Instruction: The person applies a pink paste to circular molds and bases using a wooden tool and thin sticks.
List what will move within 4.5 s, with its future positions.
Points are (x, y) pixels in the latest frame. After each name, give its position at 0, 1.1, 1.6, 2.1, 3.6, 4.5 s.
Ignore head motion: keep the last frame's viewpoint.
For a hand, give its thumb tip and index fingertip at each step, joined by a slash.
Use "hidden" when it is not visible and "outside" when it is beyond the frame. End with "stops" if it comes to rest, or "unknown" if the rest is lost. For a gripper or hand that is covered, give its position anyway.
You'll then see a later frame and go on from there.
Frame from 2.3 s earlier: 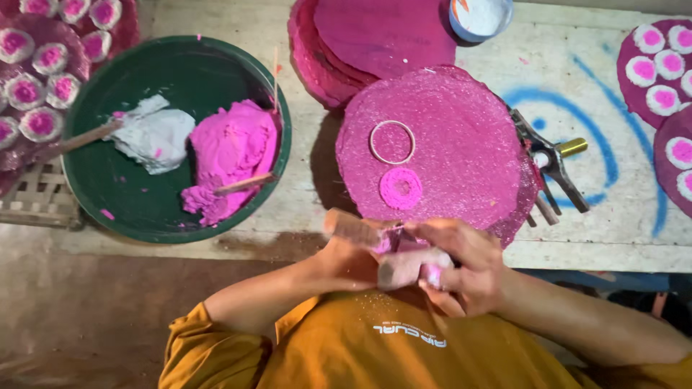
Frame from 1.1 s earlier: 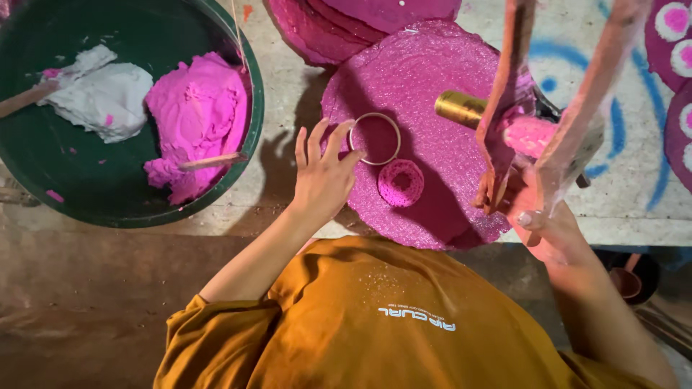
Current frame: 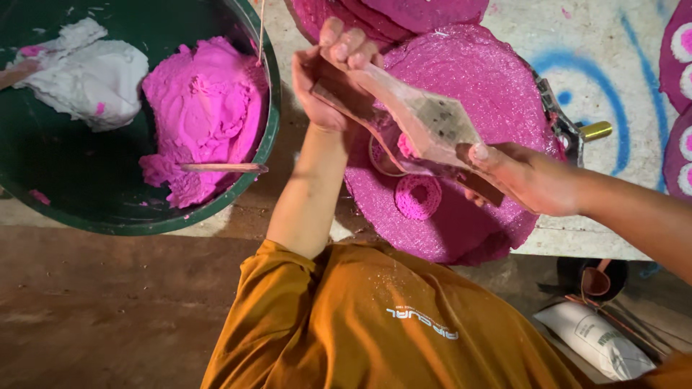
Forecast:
wooden dough press with brass nozzle: (419, 132) (526, 130) (583, 142) (465, 114) (522, 77) (610, 154)
thin white ring mold: (389, 155) (396, 141) (407, 88) (418, 101) (397, 91) (407, 71)
round pink mesh mat on tray: (452, 146) (452, 146) (452, 146) (452, 146) (452, 146) (409, 127)
left hand: (311, 51)/(326, 48) (412, 122)/(409, 66) (400, 129)/(399, 49) outside (416, 64)/(405, 33) (359, 25)/(363, 28)
right hand: (475, 150)/(462, 184) (595, 162)/(534, 180) (666, 200)/(545, 183) (521, 128)/(491, 157) (574, 114)/(528, 142) (578, 188)/(542, 219)

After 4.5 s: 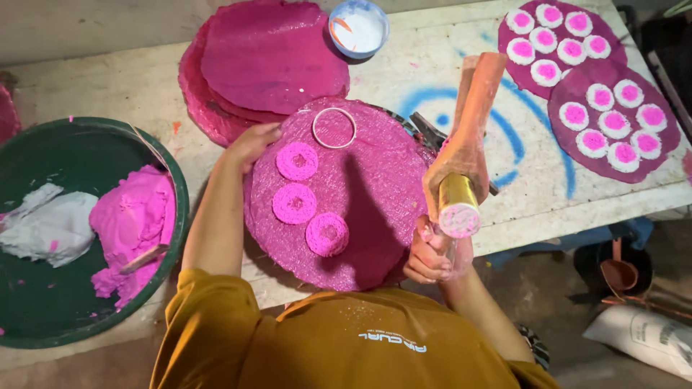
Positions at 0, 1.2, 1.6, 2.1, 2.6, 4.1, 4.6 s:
wooden dough press with brass nozzle: (458, 173) outside outside (39, 384) (66, 365) outside outside
wooden spatula with pink dough: (144, 259) (144, 259) (144, 259) (144, 259) (144, 259) (136, 274) (108, 267)
round pink mesh mat on tray: (339, 194) (397, 183) stops
left hand: (282, 133)/(288, 133) outside/(263, 382) outside outside outside outside outside
right hand: (456, 205)/(430, 239) outside/(244, 372) outside (70, 310)/(37, 316) outside (95, 292)/(121, 288) (33, 315)/(30, 301)

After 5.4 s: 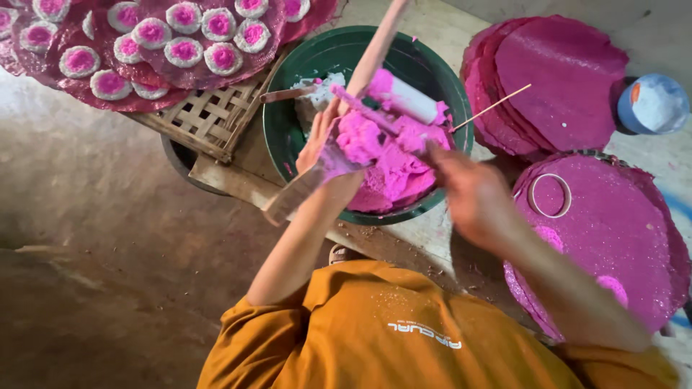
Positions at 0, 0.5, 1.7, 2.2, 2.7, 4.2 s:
wooden dough press with brass nozzle: (344, 138) (365, 113) (360, 156) (359, 154) (330, 112) (647, 329)
wooden spatula with pink dough: (405, 138) (424, 169) (482, 170) (502, 181) (391, 184) (431, 199)
left hand: (358, 138)/(336, 102) (377, 123)/(368, 91) (384, 167)/(379, 132) (381, 166)/(364, 120) (350, 122)/(332, 92) (662, 365)/(689, 344)
right hand: (446, 182)/(430, 149) (435, 184)/(432, 157) (421, 183)/(418, 172) (424, 184)/(423, 173) (416, 195)/(408, 174) (674, 357)/outside

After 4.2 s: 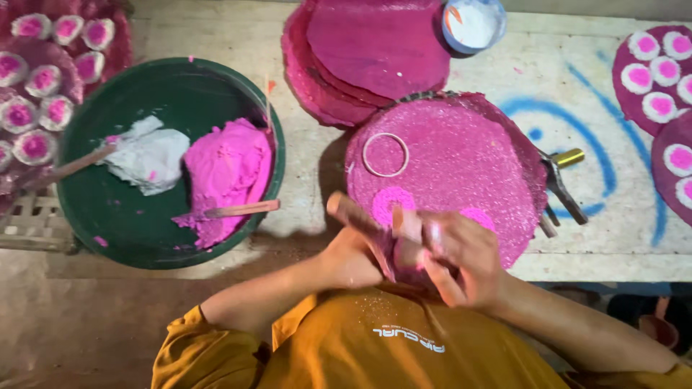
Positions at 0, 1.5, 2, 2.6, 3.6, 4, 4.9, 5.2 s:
wooden dough press with brass nozzle: (391, 246) (516, 163) (444, 195) (425, 153) (419, 151) (450, 143) (569, 192) (594, 217)
thin white ring mold: (385, 155) (400, 170) (401, 173) (401, 173) (401, 173) (401, 173) (417, 157) (424, 140)
left hand: (407, 274)/(425, 245) (389, 197)/(389, 136) (363, 137)/(402, 101) (336, 92)/(355, 83) (340, 84)/(365, 81) (379, 75)/(415, 83) (413, 185)/(416, 121) (397, 127)/(398, 103)
right hand: (421, 261)/(427, 239) (528, 237)/(485, 185) (507, 217)/(468, 239) (471, 166)/(481, 203) (463, 166)/(462, 206) (490, 161)/(480, 191) (590, 248)/(531, 210) (611, 277)/(560, 230)

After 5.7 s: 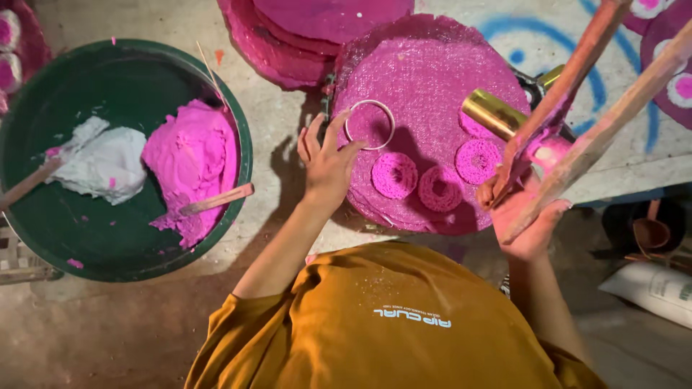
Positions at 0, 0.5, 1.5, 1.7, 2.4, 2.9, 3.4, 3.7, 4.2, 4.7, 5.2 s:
wooden dough press with brass nozzle: (546, 149) (417, 128) (394, 119) (392, 118) (372, 124) (360, 115) (386, 100) (394, 95) (470, 96) (563, 139) (589, 155)
thin white ring mold: (370, 124) (365, 151) (355, 148) (355, 148) (355, 148) (355, 148) (355, 148) (355, 148) (358, 148) (407, 125) (428, 137)
left hand: (351, 155)/(362, 147) (397, 176)/(375, 111) (251, 87)/(301, 43) (255, 76)/(290, 57) (277, 88)/(288, 86) (259, 66)/(279, 69) (291, 51)/(315, 50) (323, 81)/(352, 89) (360, 178)/(344, 104) (404, 159)/(398, 79) (421, 133)/(431, 88)
right hand: (572, 213)/(509, 163) (473, 175)/(420, 185) (471, 119)/(461, 156) (463, 119)/(463, 159) (413, 128)/(446, 164) (397, 127)/(397, 132) (425, 110)/(440, 134) (432, 111)/(431, 129) (500, 142)/(460, 149) (584, 197)/(523, 181) (603, 214)/(547, 189)

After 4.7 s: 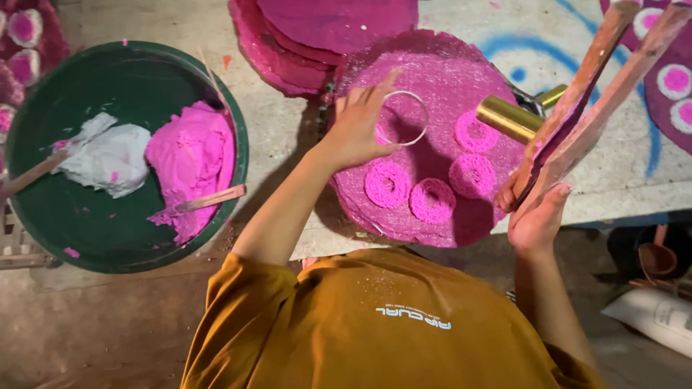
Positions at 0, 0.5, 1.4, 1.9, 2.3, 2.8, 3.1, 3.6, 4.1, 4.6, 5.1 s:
wooden dough press with brass nozzle: (557, 135) (583, 152) (413, 96) (445, 73) (404, 137) (365, 358) (295, 254) (363, 204) (368, 207) (367, 207) (356, 197)
thin white ring mold: (400, 119) (429, 130) (384, 176) stops
left hand: (397, 154)/(392, 73) (415, 128)/(426, 83) (332, 41)/(342, 59) (373, 63)/(389, 77) (396, 176)/(405, 143) (340, 341)/(366, 310) (262, 266)/(286, 242) (342, 248)/(351, 241) (342, 252)/(355, 238) (341, 250)/(351, 235) (330, 239)/(349, 225)
right hand: (576, 193)/(517, 177) (596, 212)/(541, 186) (449, 100)/(468, 123) (488, 92)/(475, 105) (475, 186)/(479, 160) (439, 373)/(425, 315) (471, 315)/(477, 286) (448, 226)/(463, 203) (444, 249)/(441, 273) (446, 230)/(430, 263) (461, 205)/(427, 220)

